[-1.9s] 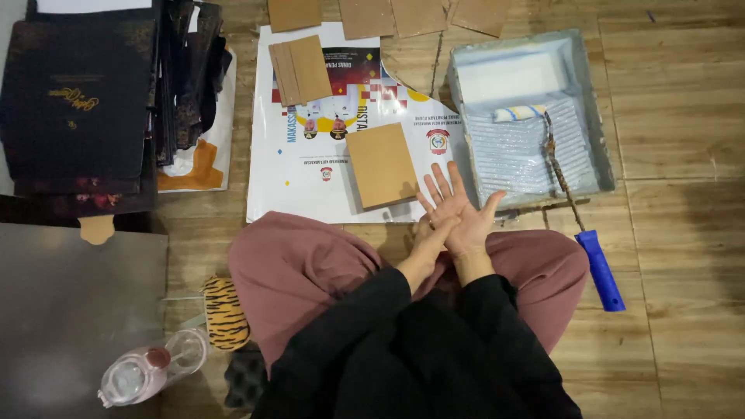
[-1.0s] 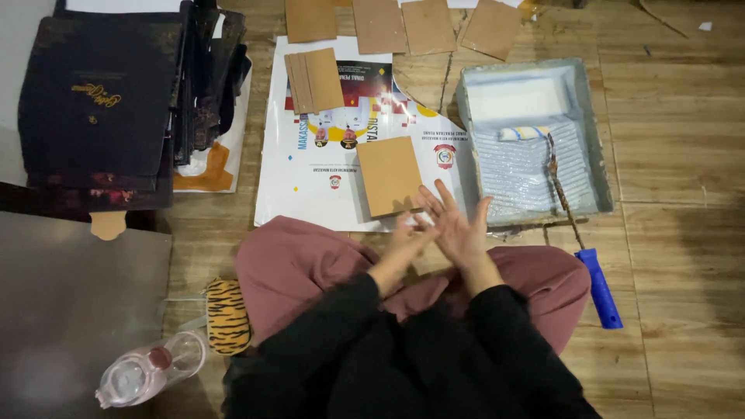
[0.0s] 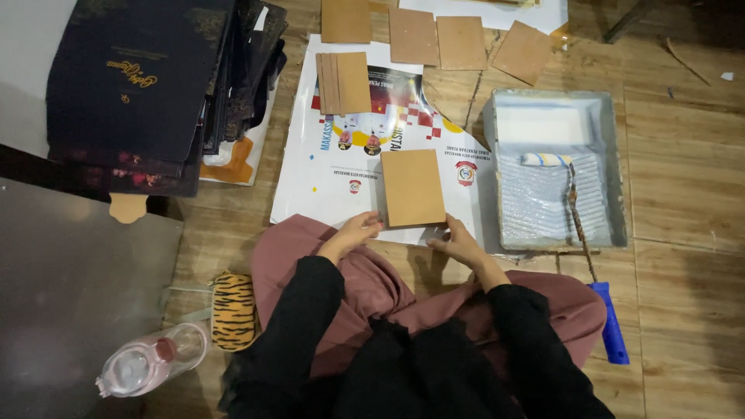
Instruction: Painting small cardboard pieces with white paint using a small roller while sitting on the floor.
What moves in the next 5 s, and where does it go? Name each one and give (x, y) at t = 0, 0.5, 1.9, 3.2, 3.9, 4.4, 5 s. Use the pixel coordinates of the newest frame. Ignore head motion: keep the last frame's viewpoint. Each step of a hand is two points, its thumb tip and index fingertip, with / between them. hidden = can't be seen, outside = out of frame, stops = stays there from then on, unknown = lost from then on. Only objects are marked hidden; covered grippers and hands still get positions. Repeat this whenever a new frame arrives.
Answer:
paint roller with blue handle: (584, 247) (584, 247) (604, 236) (473, 257) (478, 252) (475, 236) (489, 298)
left hand: (381, 226)/(375, 214) (388, 230)/(382, 212) (399, 231)/(397, 203) (399, 235)/(390, 214) (397, 233)/(389, 220) (395, 234)/(390, 220) (376, 227)/(378, 213)
right hand: (423, 243)/(440, 213) (428, 246)/(443, 217) (620, 281)/(622, 248) (488, 310)/(478, 265) (492, 300)/(481, 261) (488, 284)/(483, 241) (514, 375)/(506, 309)

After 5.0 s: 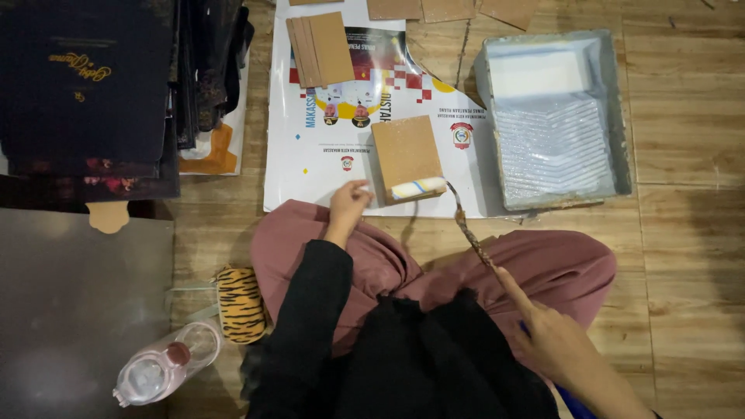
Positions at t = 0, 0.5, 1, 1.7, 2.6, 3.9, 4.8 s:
paint roller with blue handle: (487, 260) (441, 192) (472, 269) (474, 269) (461, 199) (489, 244) (448, 201)
left hand: (366, 199)/(367, 184) (339, 185)/(338, 173) stops
right hand: (516, 332)/(504, 269) (460, 235)/(446, 200) (506, 332)/(486, 284) (495, 319)/(487, 280) (481, 248)/(469, 202) (517, 311)/(502, 265) (466, 251)/(457, 204)

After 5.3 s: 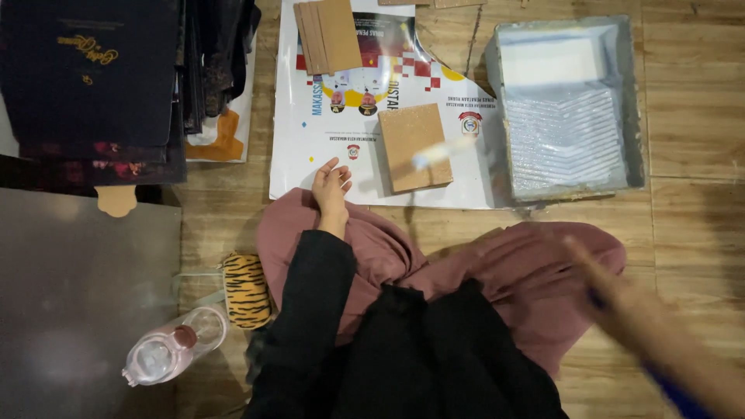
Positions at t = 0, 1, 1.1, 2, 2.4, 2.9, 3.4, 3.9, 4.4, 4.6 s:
paint roller with blue handle: (547, 229) (589, 183) stops
small brown cardboard piece: (416, 148) (416, 148) (408, 135) (412, 137) (413, 133) (415, 131) (412, 135) (403, 135) (403, 28) (404, 33)
left hand: (337, 173)/(335, 160) (382, 187)/(372, 163) (381, 187)/(374, 165) (388, 194)/(380, 169) (394, 198)/(381, 166) (390, 193)/(385, 164) (384, 188)/(382, 164) (369, 175)/(368, 166) (367, 79)/(371, 78) (356, 84)/(349, 86)
right hand: (582, 307)/(574, 244) (455, 165)/(460, 155) (446, 169)/(447, 160) (447, 166)/(445, 162) (449, 165)/(446, 161) (451, 167)/(448, 160) (448, 166)/(447, 157) (449, 165)/(440, 163) (459, 149)/(442, 149) (462, 146)/(445, 145)

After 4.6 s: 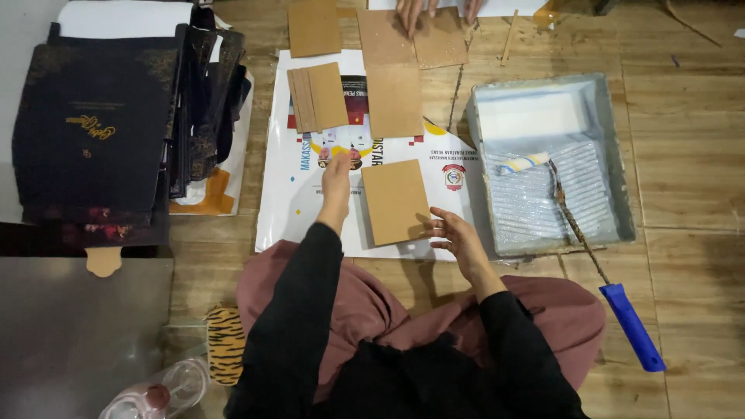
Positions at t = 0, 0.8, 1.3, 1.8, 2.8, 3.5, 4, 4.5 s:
stack of brown cardboard pieces: (397, 203) (395, 201) (391, 207) (388, 201) (369, 218) (407, 235) (409, 221) (388, 207)
left hand: (345, 153)/(340, 152) (364, 246)/(363, 234) (360, 247)/(356, 237) (362, 242)/(359, 239) (367, 242)/(349, 221) (392, 261)/(378, 231) (385, 249)/(365, 217) (369, 227)/(361, 231)
right hand: (447, 213)/(433, 209) (423, 238)/(431, 226) (427, 236)/(421, 239) (426, 226)/(424, 228) (397, 252)/(405, 224) (419, 252)/(425, 234) (427, 246)/(425, 227) (408, 233)/(418, 227)

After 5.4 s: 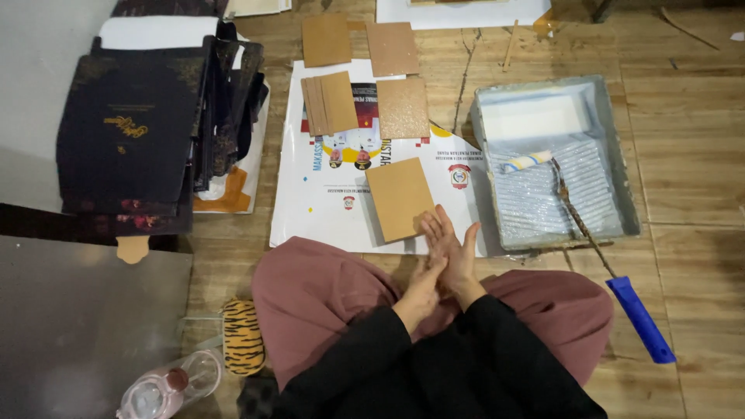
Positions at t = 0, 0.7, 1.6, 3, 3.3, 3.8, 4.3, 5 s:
paint roller with blue handle: (591, 240) (591, 240) (591, 240) (591, 240) (598, 247) (602, 234) (610, 227) (570, 191)
left hand: (449, 256)/(430, 251) (444, 257)/(434, 249) (448, 256)/(440, 250) (370, 245)/(367, 230) (389, 251)/(384, 242) (390, 246)/(386, 249) stops
right hand: (485, 223)/(437, 202) (479, 222)/(424, 207) (477, 226)/(424, 212) (641, 303)/(681, 287) (627, 311)/(643, 299) (628, 287)/(641, 263) (627, 258)/(622, 228) (598, 227)/(581, 195)

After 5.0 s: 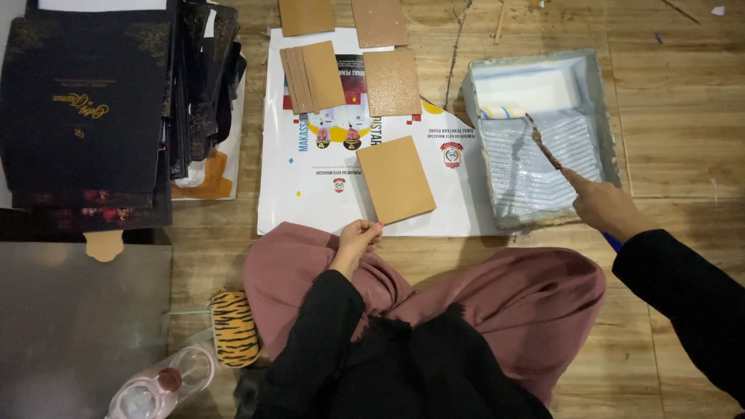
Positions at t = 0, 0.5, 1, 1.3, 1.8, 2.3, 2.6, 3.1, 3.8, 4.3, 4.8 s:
paint roller with blue handle: (559, 166) (575, 189) (610, 204) (631, 213) (647, 239) (526, 232) (487, 245) (472, 237) (492, 272) (470, 218) (469, 257)
left hand: (379, 225)/(375, 229) (380, 224)/(376, 228) (382, 226)/(378, 229) (381, 226)/(377, 229) (383, 225)/(379, 230) (383, 226)/(380, 230) (384, 228)/(381, 230) (388, 227)/(375, 221) (387, 228)/(376, 221) (385, 227)/(374, 220) (365, 232)/(359, 214)
right hand: (585, 201)/(569, 170) (617, 226)/(587, 194) unknown

